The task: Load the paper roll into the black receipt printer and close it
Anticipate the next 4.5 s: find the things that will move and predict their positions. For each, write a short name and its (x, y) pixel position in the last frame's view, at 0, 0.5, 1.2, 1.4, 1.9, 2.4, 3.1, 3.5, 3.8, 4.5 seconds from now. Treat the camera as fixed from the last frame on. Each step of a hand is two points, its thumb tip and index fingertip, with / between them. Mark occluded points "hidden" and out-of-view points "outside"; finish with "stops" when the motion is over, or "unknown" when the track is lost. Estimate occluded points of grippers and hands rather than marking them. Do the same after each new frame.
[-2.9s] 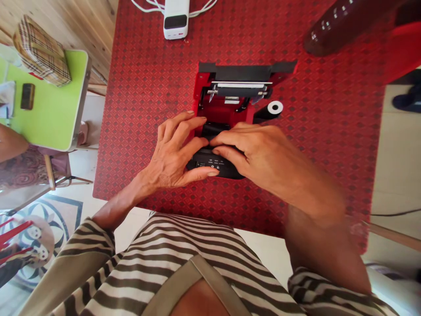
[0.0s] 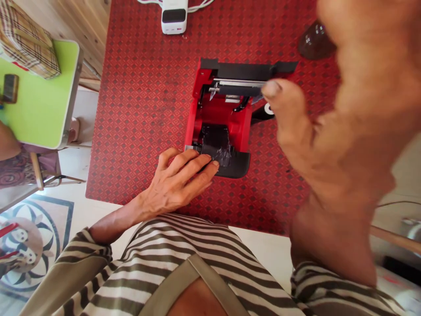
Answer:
left hand: (206, 175)/(217, 166) (209, 174)/(219, 166) (209, 174)/(219, 166) (210, 174)/(219, 167) (188, 159)/(183, 140) (193, 150)/(186, 128) (190, 146)/(187, 128) (189, 146)/(186, 128) (189, 147)/(186, 129) (177, 137)/(182, 121)
right hand: (258, 84)/(288, 4) (235, 137)/(221, 131) (223, 162)/(214, 143) (220, 163)/(214, 143) (251, 165)/(256, 131) (249, 179)/(242, 149) (222, 178)/(222, 161) (222, 177)/(222, 164) (222, 177)/(222, 161) (213, 123)/(207, 133)

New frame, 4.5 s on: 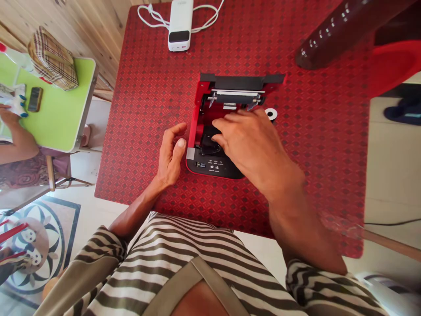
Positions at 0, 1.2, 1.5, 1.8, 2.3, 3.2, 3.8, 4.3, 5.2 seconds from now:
black paper roll with white end: (212, 135) (288, 154) (258, 145) stops
black paper roll with white end: (270, 114) (270, 114) (270, 114) (270, 114) (270, 114) (333, 144) (225, 137) (213, 132) (216, 131)
left hand: (181, 140)/(186, 126) (181, 140)/(189, 127) (182, 139)/(189, 127) (180, 139)/(188, 128) (176, 148)/(188, 130) (167, 155)/(175, 129) (208, 161)/(218, 150) (212, 148)/(220, 147) (202, 143)/(219, 137)
right hand: (214, 128)/(209, 137) (271, 157)/(282, 145) (248, 150)/(249, 139) (246, 148)/(244, 136) (276, 132)/(286, 115) (308, 165)/(286, 124) (223, 145)/(210, 135) (222, 134)/(209, 140) (218, 140)/(215, 143)

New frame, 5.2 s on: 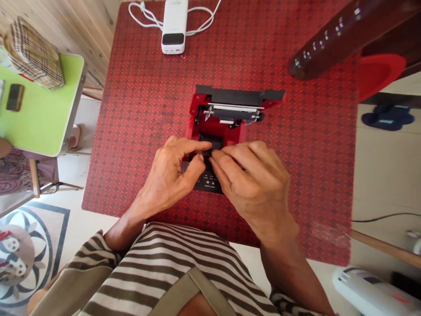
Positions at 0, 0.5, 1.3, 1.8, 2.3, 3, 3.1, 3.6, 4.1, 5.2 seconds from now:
black and red receipt printer: (218, 142) (218, 142) (218, 142) (218, 142) (220, 146) (218, 149) (218, 149) (217, 150) (216, 151) (218, 145)
left hand: (196, 157)/(214, 150) (194, 118)/(214, 68) (205, 175)/(203, 179) (217, 125)/(211, 118) (206, 187)/(202, 158) (203, 206)/(197, 166) (202, 204)/(195, 164) (199, 198)/(204, 161) (181, 166)/(180, 141) (186, 162)/(186, 143)
right hand: (213, 154)/(211, 155) (218, 168)/(209, 168) (214, 172)/(204, 175) (215, 176)/(205, 178) (212, 186)/(206, 174) (212, 184)/(206, 176) (211, 184)/(207, 174) (206, 185)/(216, 157) (257, 186)/(251, 168) (238, 187)/(245, 173)

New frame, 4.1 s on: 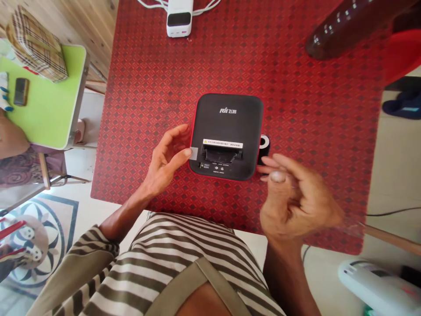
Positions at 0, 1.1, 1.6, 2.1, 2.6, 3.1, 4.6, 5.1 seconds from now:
black paper roll with white end: (264, 146) (264, 146) (264, 146) (264, 146) (264, 146) (264, 146) (273, 149) (221, 134)
black paper roll with white end: hidden (219, 134) (219, 134) (215, 132) (225, 135) (312, 101) (276, 108) (276, 108)
left hand: (189, 152)/(187, 127) (194, 148)/(194, 129) (195, 150)/(192, 130) (188, 151)/(194, 132) (193, 155)/(194, 132) (190, 154)/(190, 131) (192, 153)/(193, 130) (193, 153)/(194, 131)
right hand: (270, 171)/(264, 153) (249, 173)/(256, 160) (261, 155)/(247, 140) (217, 134)/(210, 135) (220, 137)/(214, 137) (301, 99)/(303, 93) (262, 159)/(257, 124) (220, 133)/(208, 135)

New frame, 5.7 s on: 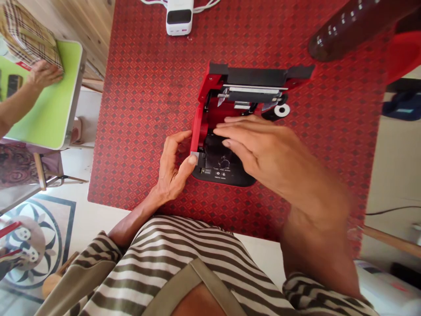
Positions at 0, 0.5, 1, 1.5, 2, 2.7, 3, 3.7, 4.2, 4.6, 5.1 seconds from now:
left hand: (193, 158)/(193, 134) (214, 169)/(205, 131) (212, 163)/(223, 162) (225, 187)/(226, 173) (216, 183)/(223, 174) (213, 181)/(224, 173) (214, 181)/(222, 174) (185, 162)/(180, 137) (198, 157)/(192, 133) stops
right hand: (223, 142)/(206, 143) (232, 162)/(212, 163) (241, 169)/(226, 161) (243, 175)/(227, 166) unknown

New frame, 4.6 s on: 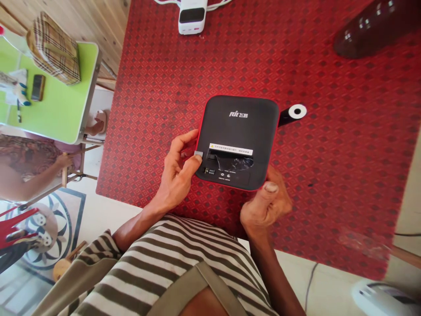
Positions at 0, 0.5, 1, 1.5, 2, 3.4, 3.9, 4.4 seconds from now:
black and red receipt printer: (237, 142) (234, 138) (234, 133) stops
black paper roll with white end: (225, 141) (225, 141) (225, 141) (220, 137) (231, 135) (275, 150) (275, 150) hidden
black paper roll with white end: (293, 114) (293, 114) (293, 114) (293, 114) (293, 114) (293, 114) (267, 124) (238, 135)
left hand: (201, 154)/(198, 133) (200, 156)/(197, 133) (200, 162)/(199, 134) (201, 163)/(199, 135) (200, 163)/(199, 134) (195, 161)/(194, 132) (196, 162)/(196, 133) (196, 171)/(199, 129)
right hand: (266, 185)/(249, 160) (261, 183)/(247, 160) (244, 146)/(225, 136) (222, 132)/(215, 138) (225, 136)/(219, 137) (295, 130)/(304, 113) unknown

